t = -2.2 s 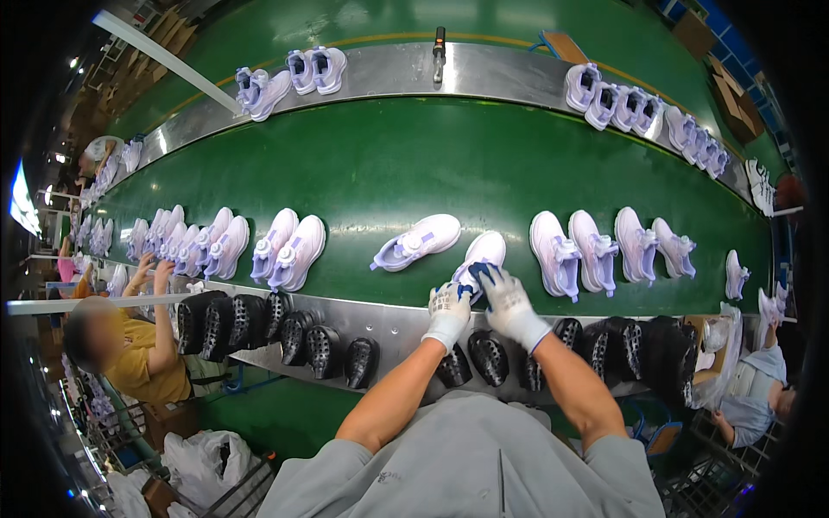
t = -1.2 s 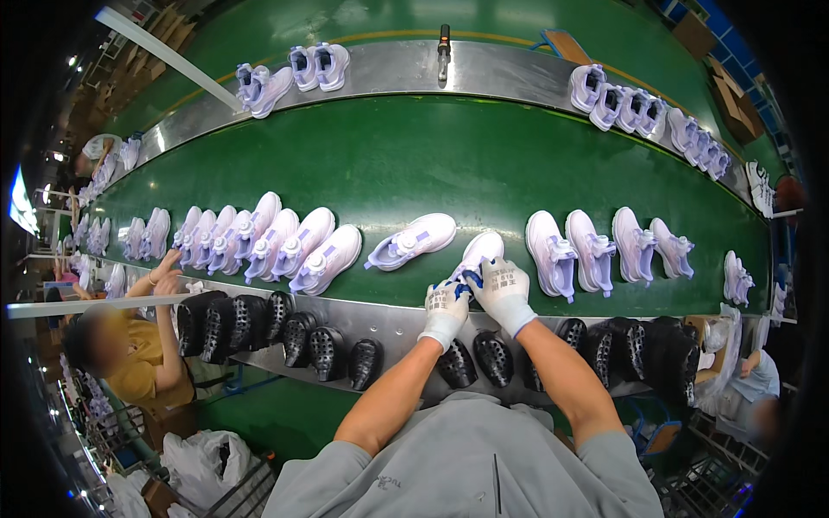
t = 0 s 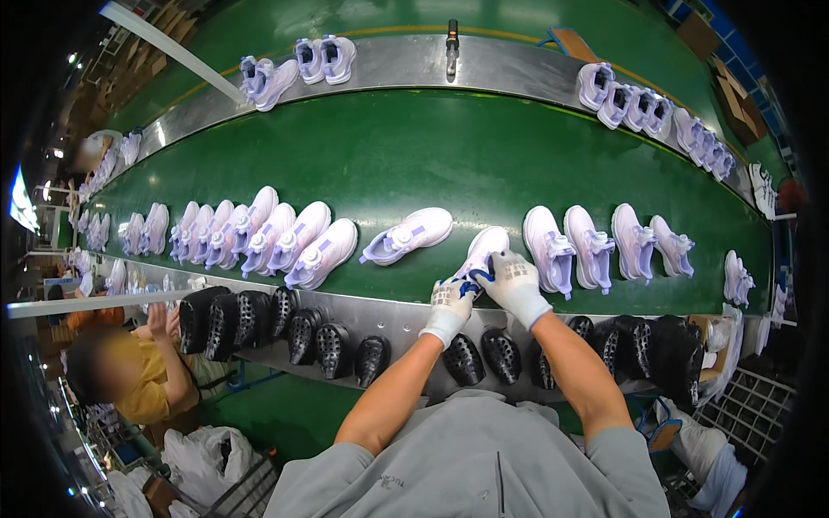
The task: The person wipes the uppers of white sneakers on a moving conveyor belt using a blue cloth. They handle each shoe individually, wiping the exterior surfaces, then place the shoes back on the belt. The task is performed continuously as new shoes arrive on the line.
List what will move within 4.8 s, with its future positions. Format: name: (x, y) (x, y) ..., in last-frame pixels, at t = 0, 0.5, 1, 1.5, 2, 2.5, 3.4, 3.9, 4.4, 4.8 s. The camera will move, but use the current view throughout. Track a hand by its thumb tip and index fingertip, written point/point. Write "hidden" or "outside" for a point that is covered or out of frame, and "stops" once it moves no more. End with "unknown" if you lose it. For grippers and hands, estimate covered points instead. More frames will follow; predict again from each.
white and lavender sneaker: (481, 260) (480, 259) (478, 258) (479, 258) (478, 258) (479, 257) (424, 248) stops
white and lavender sneaker: (548, 249) (548, 249) (548, 249) (548, 249) (548, 249) (548, 249) (551, 245) (528, 242) stops
white and lavender sneaker: (588, 247) (588, 247) (588, 247) (588, 247) (588, 247) (588, 247) (589, 247) (573, 258) (573, 258) (563, 259)
black perforated shoe insert: hidden hidden hidden hidden hidden hidden (578, 357) (577, 355) (562, 334) (577, 268)
left hand: (470, 290)/(468, 289) (470, 284)/(470, 287) (473, 288)/(470, 291) (472, 290)/(467, 291) (468, 290)/(464, 291) (480, 279)/(465, 263) (558, 314)/(562, 280) (502, 299)/(497, 292) (563, 282)/(563, 272) (563, 251)/(570, 244)
right hand: (477, 275)/(493, 266) (471, 271)/(487, 267) (467, 274)/(484, 258) (483, 282)/(493, 261) (472, 277)/(477, 260) (485, 285)/(490, 268) (582, 293)/(591, 275) (532, 385)/(550, 372) (556, 351)/(569, 336) (573, 283)/(585, 283)

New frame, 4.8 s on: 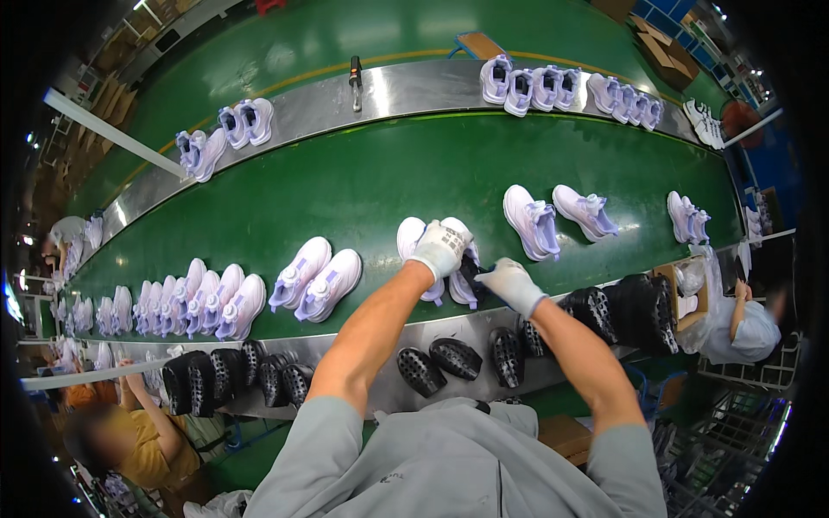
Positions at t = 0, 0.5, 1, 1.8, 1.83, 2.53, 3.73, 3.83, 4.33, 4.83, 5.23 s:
white and lavender sneaker: (416, 254) (416, 254) (416, 254) (416, 254) (416, 254) (407, 265) (408, 270) (411, 269) (413, 263) (415, 271) (410, 273)
white and lavender sneaker: (460, 262) (454, 249) (451, 244) (450, 249) (450, 249) (450, 249) (450, 249) (450, 249) (449, 250) (450, 260) (450, 260)
black perforated shoe insert: hidden hidden hidden (429, 365) (429, 364) (426, 274) (415, 281) (416, 278) hidden hidden hidden
left hand: (455, 254)/(463, 244) (455, 266)/(460, 232) (452, 257)/(451, 235) (376, 406)/(359, 394) (380, 401)/(363, 387) (413, 270)/(412, 243) (416, 292)/(394, 258) (413, 287)/(394, 264) (414, 279)/(400, 265) (410, 300)/(406, 286) (419, 302)/(413, 291)
right hand: (472, 283)/(491, 278) (459, 276)/(472, 264) (466, 264)/(473, 260) (443, 388)/(456, 364) (445, 387)/(456, 362) (430, 290)/(449, 280) (425, 288)/(429, 251) (421, 284)/(429, 259) (465, 299)/(462, 275) (434, 276)/(411, 275) (421, 281)/(400, 269)

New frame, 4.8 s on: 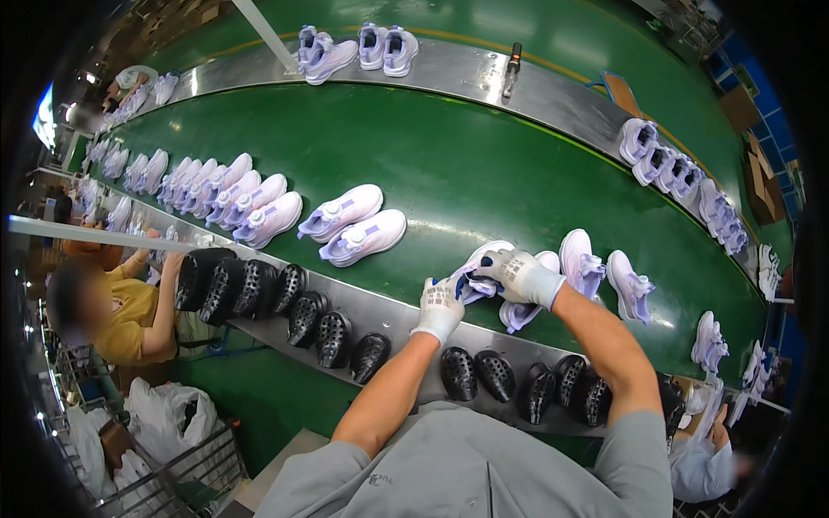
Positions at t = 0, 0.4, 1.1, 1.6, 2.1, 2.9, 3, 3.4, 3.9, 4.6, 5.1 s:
left hand: (460, 295)/(463, 280) (470, 302)/(468, 289) (470, 291)/(464, 294) (474, 296)/(458, 289) (471, 290)/(460, 290) (468, 296)/(460, 304) (464, 297)/(460, 304) (472, 295)/(465, 303) (473, 297)/(469, 305) (467, 302)/(461, 308) (462, 301)/(452, 304)
right hand: (498, 286)/(477, 273) (485, 284)/(470, 263) (483, 287)/(490, 266) (482, 288)/(499, 274) (480, 287)/(497, 279) (473, 288)/(488, 279) (471, 283)/(488, 279) (479, 289)/(490, 269) (471, 292)/(489, 269) stops

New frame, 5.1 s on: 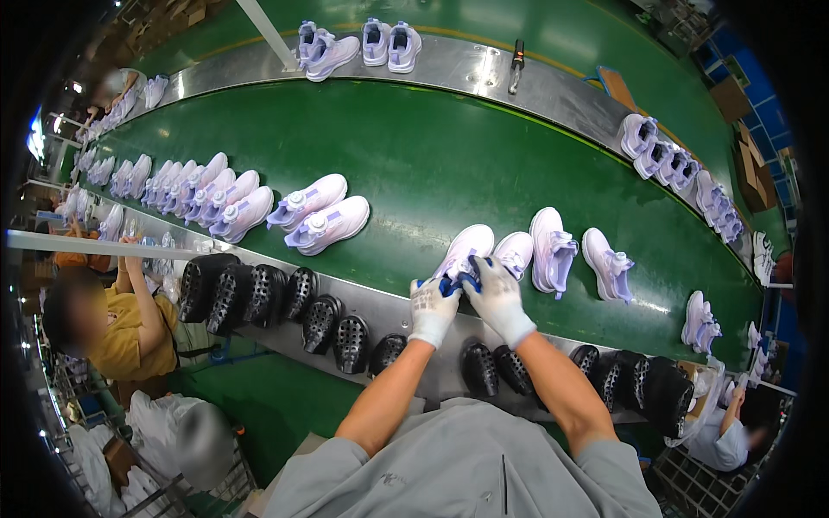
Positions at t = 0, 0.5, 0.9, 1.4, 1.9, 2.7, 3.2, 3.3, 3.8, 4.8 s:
white and lavender sneaker: (462, 258) (470, 256) (446, 254) stops
white and lavender sneaker: (509, 262) (500, 265) (495, 267) (491, 266) (485, 264) (489, 264) (486, 263) (482, 263) (479, 262) (470, 257)
white and lavender sneaker: (552, 249) (552, 249) (552, 249) (552, 249) (552, 249) (552, 249) (552, 249) (552, 249) (552, 249) (520, 238)
left hand: (458, 286)/(449, 290) (470, 279)/(456, 262) (485, 308)/(489, 300) (479, 291)/(470, 289) (474, 289)/(469, 290) (483, 293)/(475, 290) (483, 290)/(472, 287) (483, 289)/(470, 288) (470, 287)/(466, 286) (473, 284)/(451, 273)
right hand: (473, 281)/(483, 261) (525, 277)/(516, 247) (501, 282)/(487, 258) (507, 289)/(496, 257) (484, 279)/(490, 261) (484, 275)/(501, 268) (489, 272)/(503, 266) (492, 278)/(500, 262) (471, 276)/(488, 269) (508, 279)/(522, 265)

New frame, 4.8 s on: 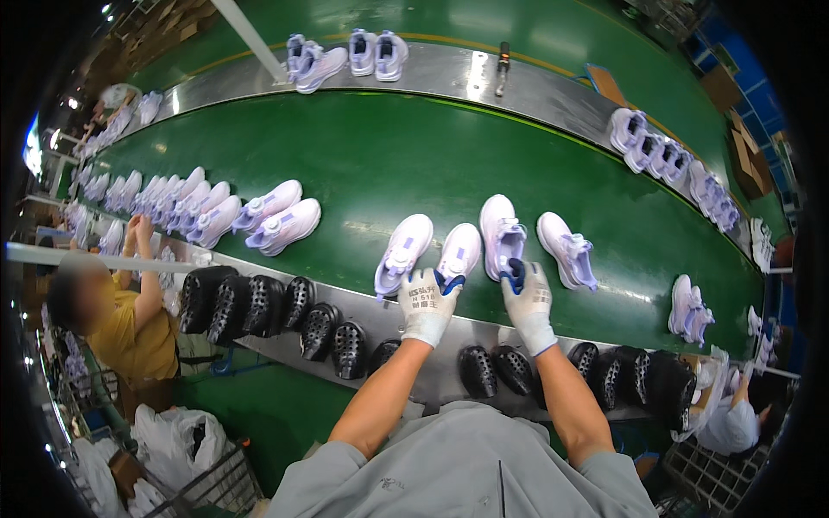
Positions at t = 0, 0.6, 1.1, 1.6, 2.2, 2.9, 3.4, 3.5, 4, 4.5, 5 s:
white and lavender sneaker: (456, 258) (419, 253) stops
white and lavender sneaker: (503, 237) (503, 235) (504, 248) (504, 248) (504, 248) (504, 248) (504, 248) (504, 248) (496, 250) (500, 249) (513, 253)
white and lavender sneaker: (566, 250) (565, 249) (558, 259) (552, 250) (551, 260) (545, 251) stops
black perforated shoe insert: hidden (552, 384) (553, 380) (548, 326) (558, 276) (550, 261) (550, 261) (550, 261) hidden hidden hidden
black perforated shoe insert: hidden (512, 369) (512, 369) (512, 369) (512, 369) (513, 365) (503, 345) (505, 334) (520, 274) (517, 257) hidden
left hand: (461, 285)/(438, 275) (498, 283)/(500, 273) (497, 314)/(496, 300) (554, 278)/(553, 254) (543, 275)/(558, 239) (489, 283)/(488, 256) (499, 319)/(500, 298) (502, 303)/(503, 290) (501, 252)/(506, 232) (505, 270)/(491, 243) (510, 268)/(507, 254)
right hand: (495, 278)/(510, 264) (564, 292)/(573, 275) (512, 399)/(531, 384) (547, 348)/(557, 350) (551, 288)/(569, 276) (516, 357)/(539, 327) (511, 372)/(519, 352) (512, 362)/(519, 349) (522, 290)/(540, 285) (516, 269)/(532, 242) (538, 302)/(547, 283)

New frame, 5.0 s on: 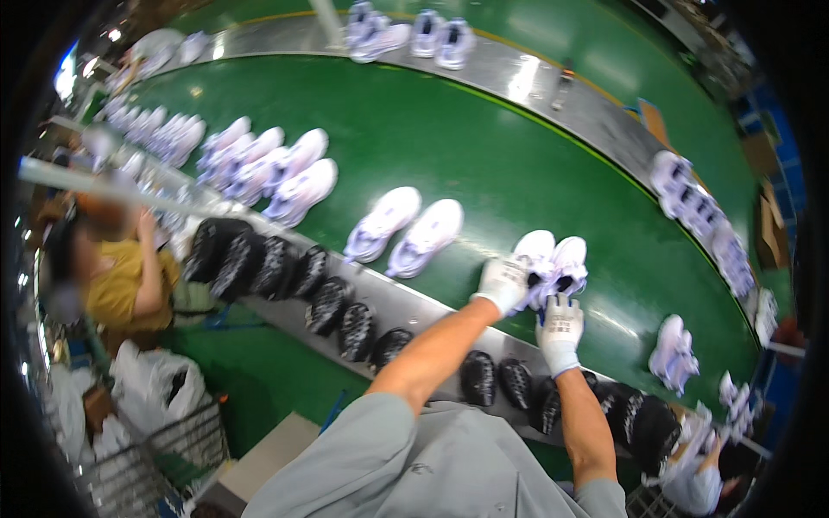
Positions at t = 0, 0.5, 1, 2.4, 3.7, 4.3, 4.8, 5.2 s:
white and lavender sneaker: (530, 267) (531, 275) (520, 271) (507, 264) (497, 260) (492, 260) (490, 256) (486, 256)
white and lavender sneaker: (563, 271) (573, 290) stops
left hand: (524, 281)/(523, 267) (509, 303)/(513, 295) (512, 291)/(498, 286) (497, 289)/(487, 284) (489, 291)/(482, 290) (484, 286)/(479, 285) (480, 287)/(473, 284) (476, 284)/(469, 282)
right hand: (543, 321)/(556, 303) (539, 299)/(530, 274) (520, 293)/(509, 267) (507, 277)/(519, 275) (495, 281)/(505, 268) (488, 267)/(503, 278) (488, 277)/(495, 259) (480, 275)/(496, 258)

